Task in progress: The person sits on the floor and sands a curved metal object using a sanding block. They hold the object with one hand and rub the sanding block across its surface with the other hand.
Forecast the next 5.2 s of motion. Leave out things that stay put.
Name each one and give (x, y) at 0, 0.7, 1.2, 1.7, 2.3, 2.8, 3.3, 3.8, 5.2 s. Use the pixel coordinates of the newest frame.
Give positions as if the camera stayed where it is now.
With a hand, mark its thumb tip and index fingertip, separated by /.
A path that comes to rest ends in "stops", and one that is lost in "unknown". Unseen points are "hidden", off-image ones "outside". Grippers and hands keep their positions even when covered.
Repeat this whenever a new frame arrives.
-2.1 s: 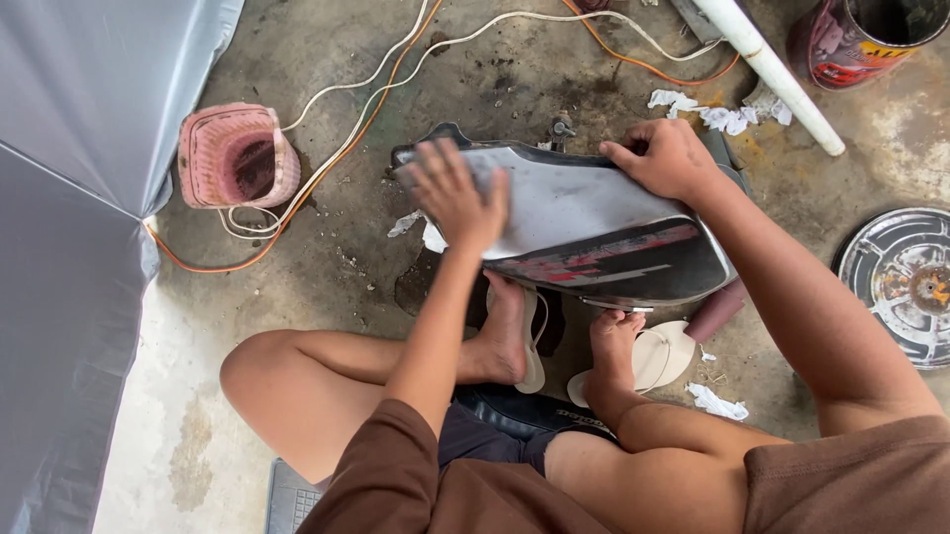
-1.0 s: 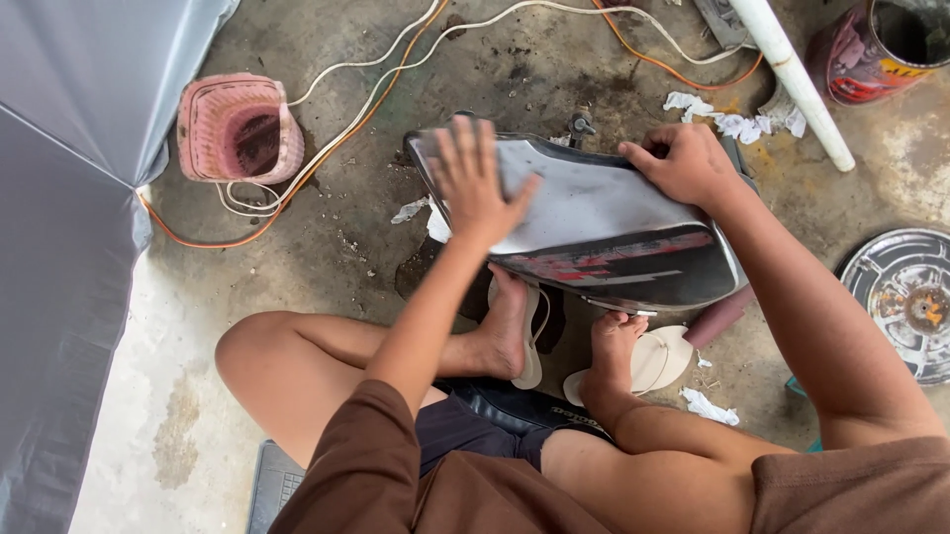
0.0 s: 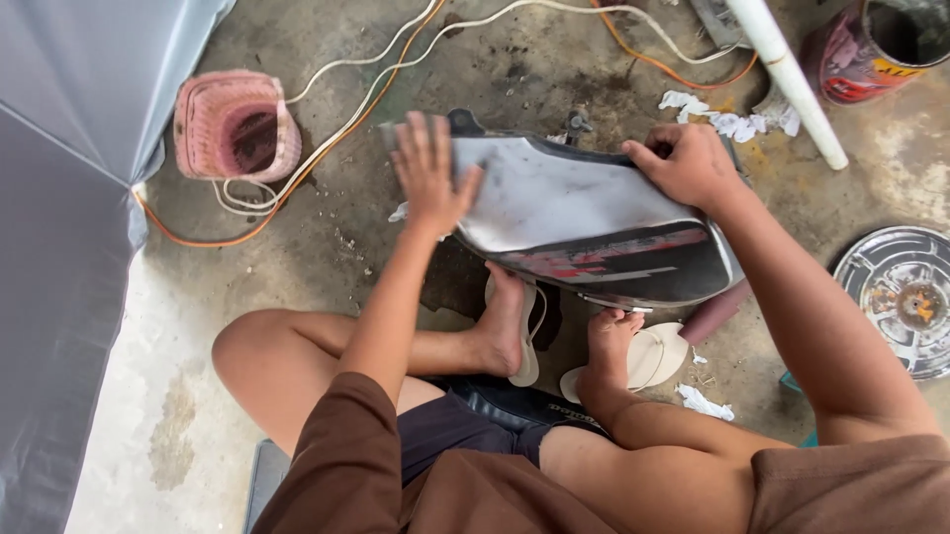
sandpaper-wrapped sanding block: (416, 147) (415, 154) (409, 156) (469, 199) (482, 199) (505, 233) (491, 224) (451, 166) (512, 211)
left hand: (479, 167)/(444, 117) (476, 163)/(433, 119) (469, 162)/(426, 122) (529, 224)/(482, 175) (543, 230)/(498, 176) (570, 261)/(521, 212) (552, 239)/(499, 197) (517, 177)/(464, 138) (576, 249)/(530, 190)

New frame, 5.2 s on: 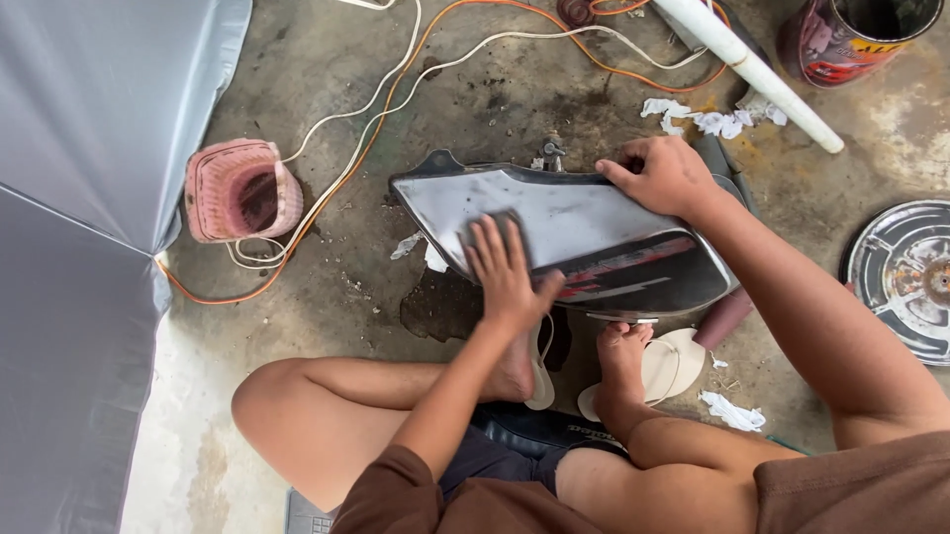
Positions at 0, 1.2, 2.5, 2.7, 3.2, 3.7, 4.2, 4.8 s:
sandpaper-wrapped sanding block: (496, 243) (480, 224) (481, 256) (409, 205) (450, 239) (476, 265) (464, 247) (442, 225)
left hand: (564, 273)/(511, 221) (546, 252)/(499, 199) (542, 298)/(500, 240) (460, 215)/(420, 178) (506, 256)/(461, 215) (536, 297)/(493, 249) (527, 264)/(474, 222) (503, 232)/(450, 200)

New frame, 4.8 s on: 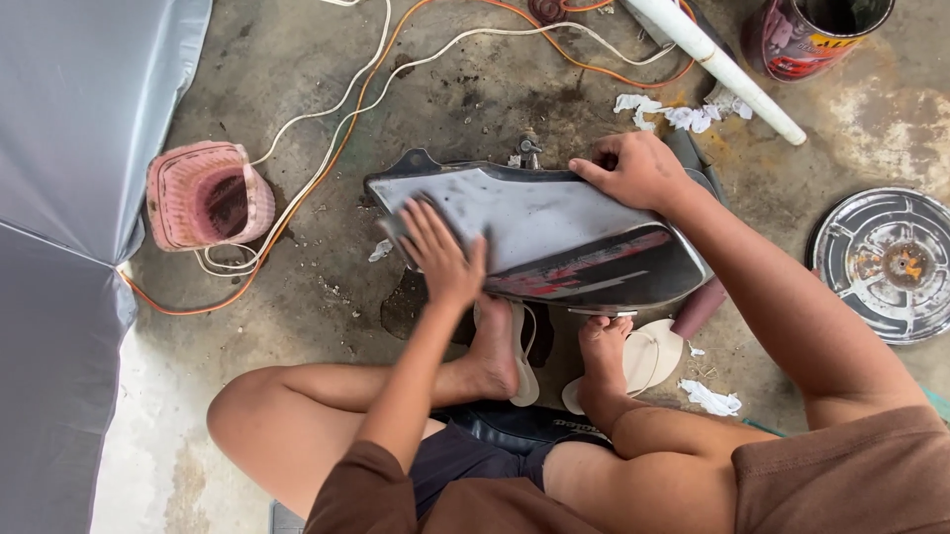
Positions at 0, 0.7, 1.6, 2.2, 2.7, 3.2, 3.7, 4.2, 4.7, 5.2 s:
sandpaper-wrapped sanding block: (419, 225) (458, 241) (428, 211) (465, 222) (574, 212) (555, 222) (545, 248) (535, 247) (580, 221) (590, 209)
left hand: (479, 231)/(425, 200) (520, 259)/(467, 218) (486, 224)/(440, 186) (522, 247)/(487, 198) (655, 279)/(615, 192) (602, 298)/(599, 257) (573, 315)/(575, 291) (511, 309)/(514, 287) (386, 198)/(369, 178) (367, 181)/(383, 181)
right hand: (577, 163)/(602, 176) (580, 155)/(604, 174) (583, 139)/(604, 173) (583, 142)/(604, 174) (599, 129)/(618, 157) (552, 265)/(537, 247) (520, 311)/(522, 264) (521, 305)/(536, 248) (543, 285)/(551, 229) (557, 268)/(560, 216)

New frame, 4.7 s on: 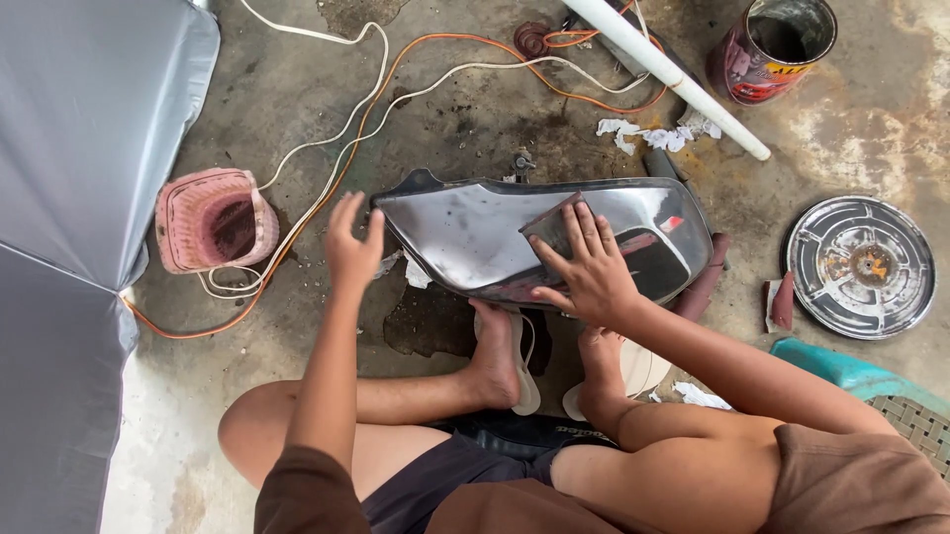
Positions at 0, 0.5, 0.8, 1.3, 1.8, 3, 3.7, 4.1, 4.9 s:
sandpaper-wrapped sanding block: (561, 228) (570, 217) (597, 198) (609, 181) (606, 176) (577, 190) (512, 215) (497, 210) (486, 217)
left hand: (379, 212)/(361, 195) (359, 199)/(374, 199) (381, 197)/(385, 191) (371, 223)/(388, 213) (385, 241)/(390, 228) (418, 268)/(379, 220) stops
right hand: (530, 290)/(534, 237) (542, 273)/(543, 225) (570, 255)/(567, 208) (582, 239)/(581, 190) (561, 221)/(579, 174) (525, 214)/(553, 173) (472, 258)/(484, 207) (457, 249)/(473, 199) (442, 259)/(463, 209)

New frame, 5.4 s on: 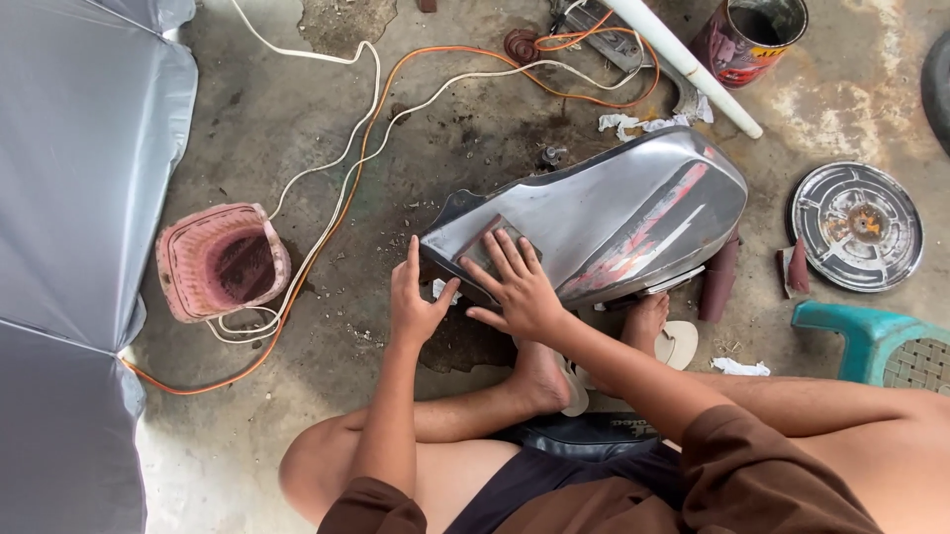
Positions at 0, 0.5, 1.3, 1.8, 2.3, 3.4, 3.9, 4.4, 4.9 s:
sandpaper-wrapped sanding block: (493, 251) (505, 231) (506, 214) (465, 253) (490, 220) (443, 241) (447, 224) (477, 209) (488, 247)
left hand: (457, 282)/(412, 236) (456, 282)/(413, 237) (457, 280)/(412, 235) (461, 291)/(415, 240) (463, 288)/(401, 243) (459, 286)/(389, 243) (456, 292)/(388, 249) (458, 292)/(384, 246) (424, 283)/(389, 239)
right hand: (464, 315)/(462, 260) (476, 284)/(477, 234) (460, 255)/(475, 206) (445, 310)/(440, 264) (448, 267)/(462, 218) (422, 308)/(418, 252) (417, 287)/(424, 232) (448, 260)/(452, 213) (458, 304)/(460, 251)

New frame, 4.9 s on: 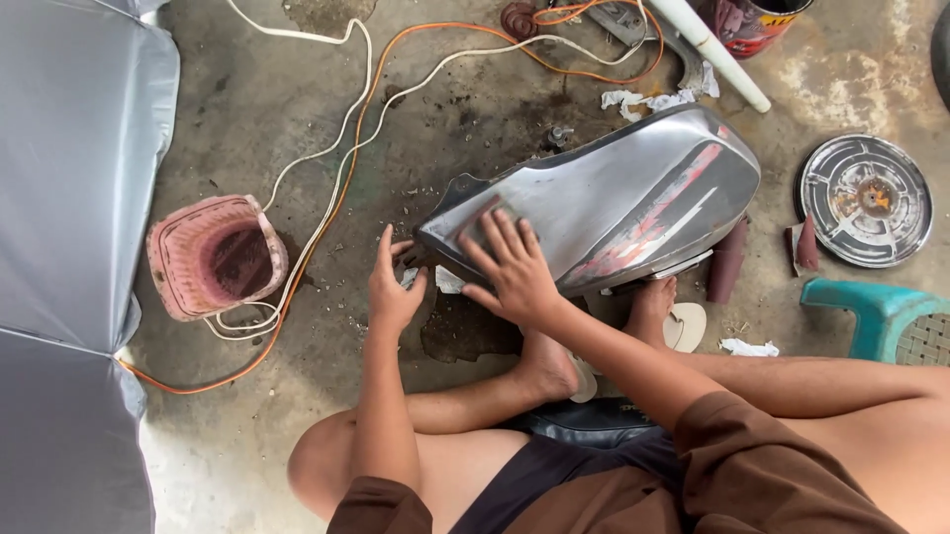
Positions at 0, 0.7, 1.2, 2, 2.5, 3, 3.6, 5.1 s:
sandpaper-wrapped sanding block: (488, 233) (474, 225) (485, 203) (490, 200) (461, 231) (493, 203) (526, 249) (463, 222)
left hand: (423, 270)/(387, 227) (417, 269)/(395, 227) (421, 267)/(393, 229) (420, 263)/(392, 230) (421, 267)/(394, 230) (416, 256)/(406, 238) stops
right hand: (460, 291)/(460, 237) (444, 288)/(443, 233) (460, 253)/(460, 206) (463, 255)/(462, 206) (446, 296)/(439, 245) (470, 253)/(467, 209) (507, 312)/(502, 257) (455, 289)/(440, 239)

